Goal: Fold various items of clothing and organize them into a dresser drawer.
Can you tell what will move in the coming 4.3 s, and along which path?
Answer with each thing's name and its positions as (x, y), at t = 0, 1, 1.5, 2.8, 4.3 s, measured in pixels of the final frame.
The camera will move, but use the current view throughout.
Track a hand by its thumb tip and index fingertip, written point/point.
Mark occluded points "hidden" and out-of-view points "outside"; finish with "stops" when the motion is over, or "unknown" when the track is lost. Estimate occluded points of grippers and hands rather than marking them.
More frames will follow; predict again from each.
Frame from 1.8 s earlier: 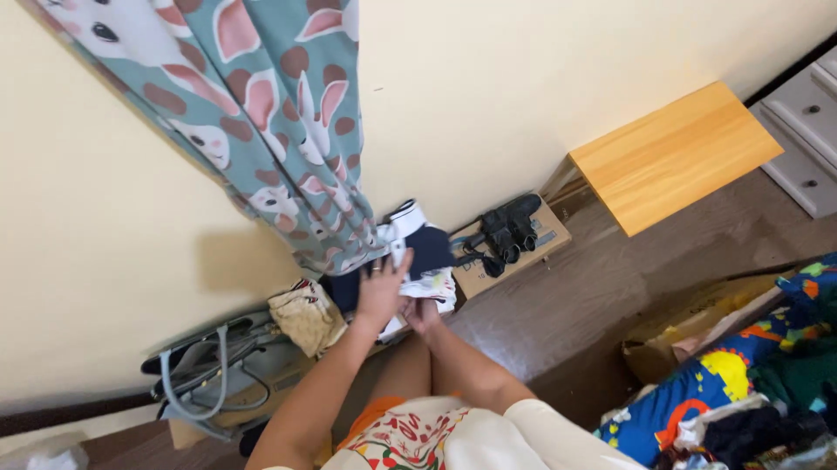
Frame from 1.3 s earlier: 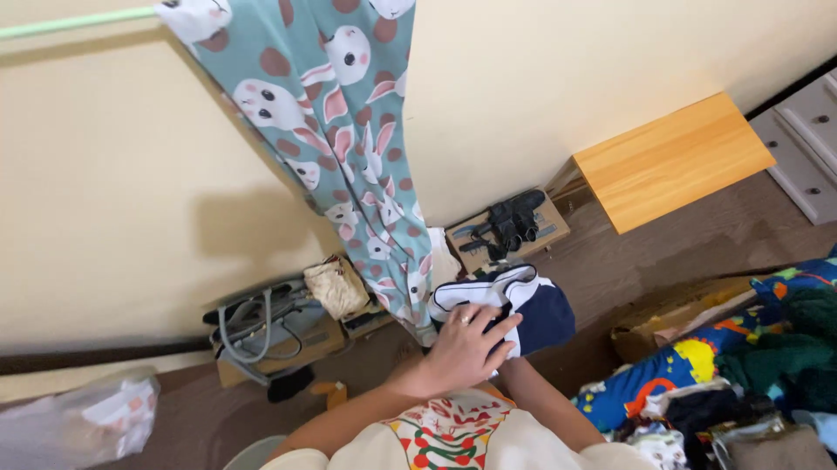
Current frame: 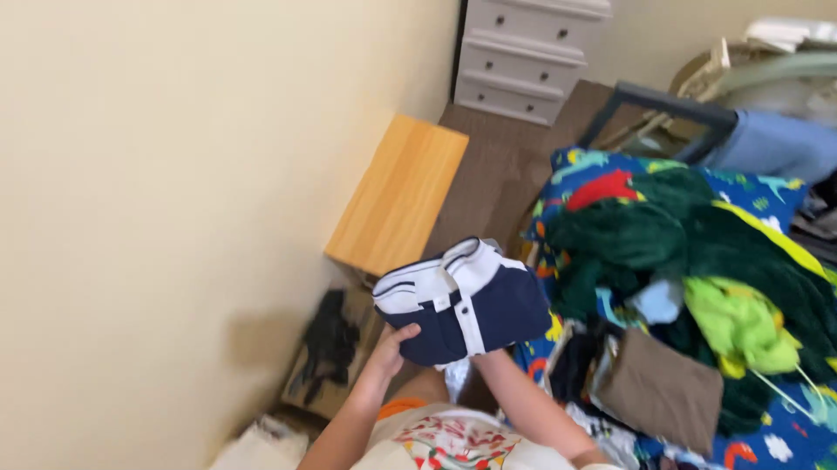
stack of folded shirts with navy polo on top: (460, 305) (439, 156) (424, 146) hidden hidden
left hand: (415, 323)/(414, 302) (429, 149)/(422, 158) (410, 162)/(382, 184) (385, 408)/(382, 413) (281, 469)/(294, 453)
right hand: (481, 281)/(450, 285) (460, 114)/(452, 123) (435, 115)/(436, 96) (347, 371)/(333, 376) (266, 451)/(240, 446)

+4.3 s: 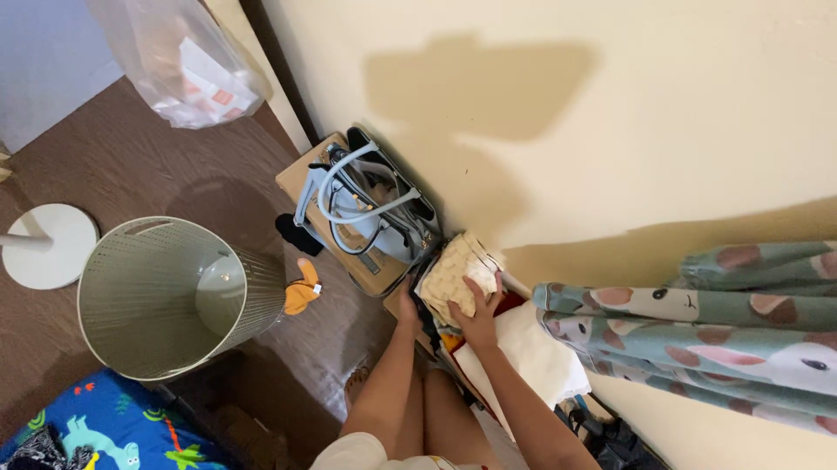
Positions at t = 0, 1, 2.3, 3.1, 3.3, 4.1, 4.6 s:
cream patterned shorts: (458, 277) (584, 455) outside outside outside outside outside
stack of dark folded shorts: (438, 303) hidden outside outside outside stops
left hand: (404, 277)/(410, 278) (455, 351)/(487, 342) outside outside outside outside outside
right hand: (449, 303)/(465, 278) (501, 455)/(547, 430) outside outside outside outside outside

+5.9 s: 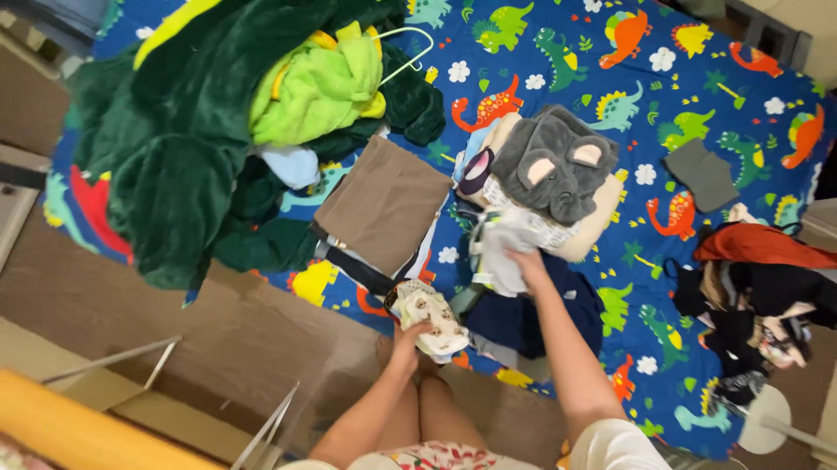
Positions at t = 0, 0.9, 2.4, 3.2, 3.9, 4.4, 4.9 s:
stack of white printed bibs: (429, 320) outside outside outside outside outside outside
stack of gray, lime and navy bibs: (505, 249) outside outside outside outside outside outside
left hand: (429, 325)/(416, 304) outside outside outside outside outside outside
right hand: (503, 251)/(505, 238) outside outside outside (38, 265)/(44, 260) (34, 276)/(47, 274) outside

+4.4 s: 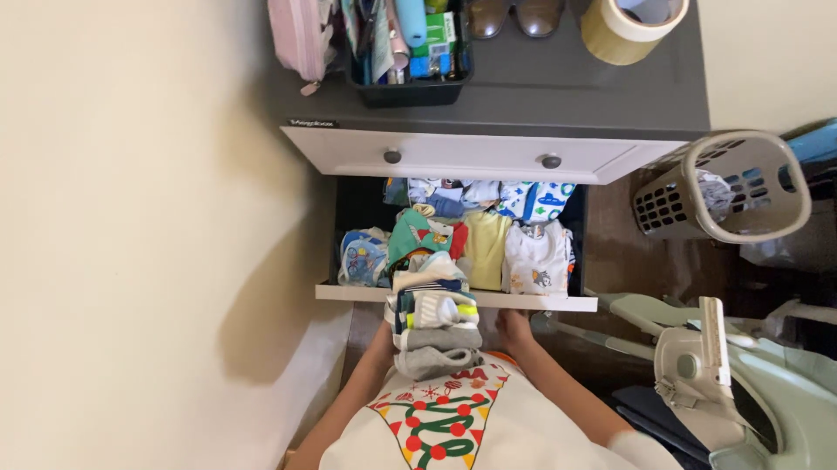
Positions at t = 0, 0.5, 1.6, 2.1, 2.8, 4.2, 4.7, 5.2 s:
stack of white printed bibs: (421, 266) (402, 264) (370, 257) (369, 242) (353, 205) stops
stack of gray, lime and navy bibs: (435, 324) (432, 306) (563, 283) (544, 309) (516, 327) (583, 384) (565, 370) (552, 377)
white bin of baby socks: (451, 197) (451, 197) (451, 197) (451, 197) (434, 225) (512, 256) (540, 152) (566, 82)
white rolled socks: hidden hidden hidden hidden hidden (471, 325) (471, 325) (496, 312)
left hand: (399, 303)/(424, 302) (384, 290)/(409, 282) (356, 248)/(341, 226) (384, 249)/(369, 219) (398, 237)/(385, 220) (409, 236)/(412, 218) (454, 141)/(446, 120) (464, 297)/(472, 284)
right hand: (502, 305)/(501, 305) (439, 353)/(447, 293) (580, 297)/(560, 272) (557, 324)/(545, 305) (527, 342)/(514, 328) (616, 391)/(591, 359) (599, 373)/(574, 343) (585, 375)/(561, 351)

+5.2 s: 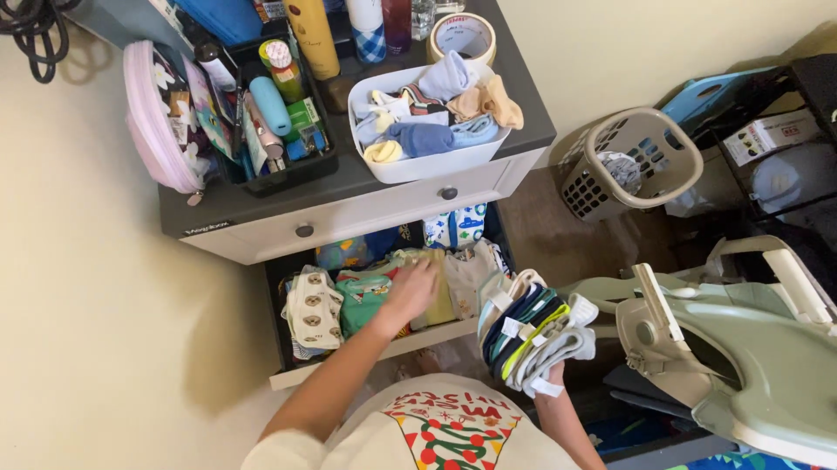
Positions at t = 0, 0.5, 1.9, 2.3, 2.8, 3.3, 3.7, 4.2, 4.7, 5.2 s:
stack of gray, lime and navy bibs: (534, 333) (528, 326) (349, 284) (396, 223) (388, 210) (381, 217) (368, 208) (355, 202) (300, 207) (300, 207)
white rolled socks: (446, 278) (469, 265) (463, 45) (463, 45) (463, 45) (463, 45) (463, 45) (463, 45) (463, 45) hidden
left hand: (432, 276)/(437, 263) (464, 270)/(472, 249) (321, 290)/(298, 251) (366, 210)/(374, 200) (342, 164)/(342, 159) (334, 187)/(327, 184) (370, 238)/(355, 216) (371, 259)/(370, 235) (341, 294)/(332, 270) (288, 446)/(271, 434)
right hand: (562, 324)/(538, 307) (554, 325)/(529, 304) (360, 206)/(342, 189) (370, 209)/(359, 187) (380, 217)/(374, 195) (390, 211)/(390, 208) (357, 204)/(362, 192) (345, 205)/(350, 183) (359, 304)/(347, 281) (302, 443)/(277, 447)

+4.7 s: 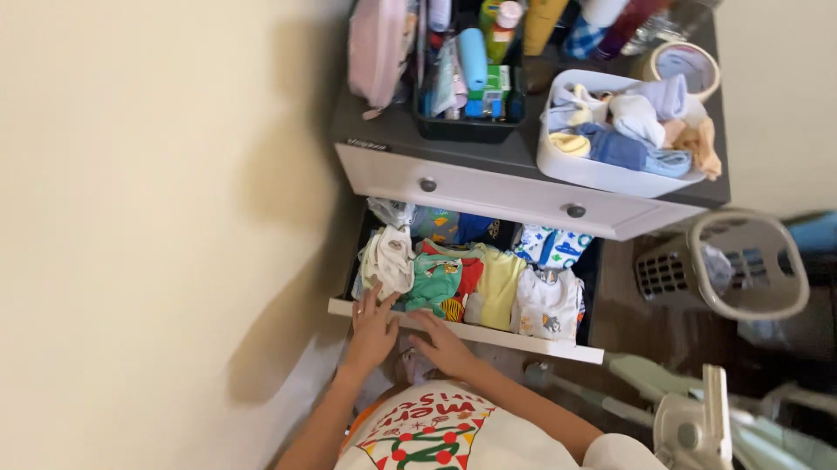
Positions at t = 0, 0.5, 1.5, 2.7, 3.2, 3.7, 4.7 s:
left hand: (396, 321)/(397, 293) (281, 464)/(268, 443) outside outside outside outside outside
right hand: (413, 338)/(408, 310) (295, 467)/(268, 460) outside outside outside outside outside

